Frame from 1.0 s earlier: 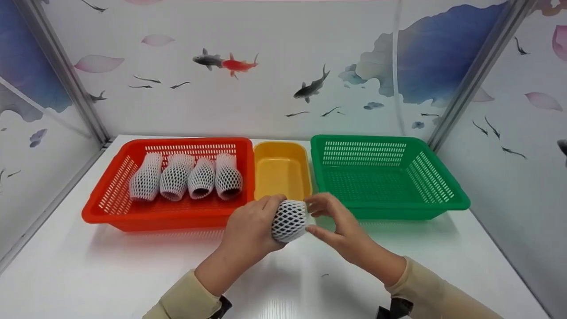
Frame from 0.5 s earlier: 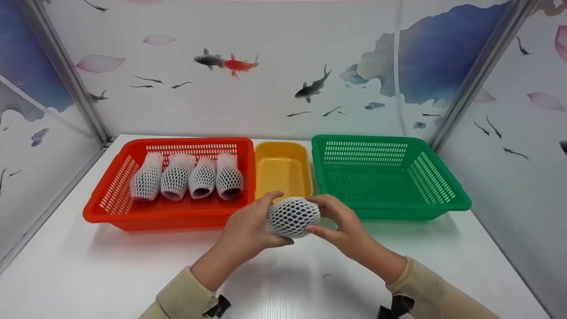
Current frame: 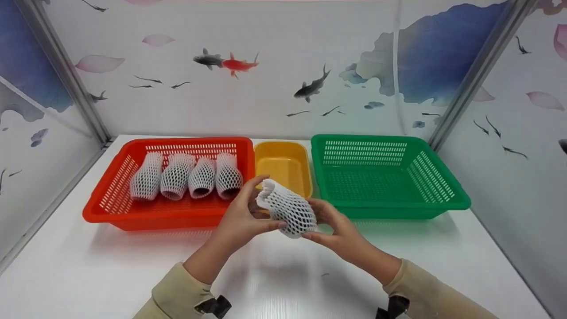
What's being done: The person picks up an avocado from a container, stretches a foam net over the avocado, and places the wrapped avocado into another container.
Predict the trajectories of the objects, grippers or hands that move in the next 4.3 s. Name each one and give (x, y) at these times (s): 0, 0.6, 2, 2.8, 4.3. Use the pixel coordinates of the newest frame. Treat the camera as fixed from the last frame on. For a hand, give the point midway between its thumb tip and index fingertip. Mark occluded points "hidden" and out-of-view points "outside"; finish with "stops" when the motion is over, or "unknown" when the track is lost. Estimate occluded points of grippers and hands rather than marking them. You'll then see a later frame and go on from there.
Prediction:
avocado in white foam net: (290, 212) (286, 206) (260, 192) (195, 176) (184, 202)
left hand: (282, 200) (285, 200) (259, 198) (199, 179) (191, 204)
right hand: (306, 217) (299, 216) (280, 202) (244, 215) (243, 212)

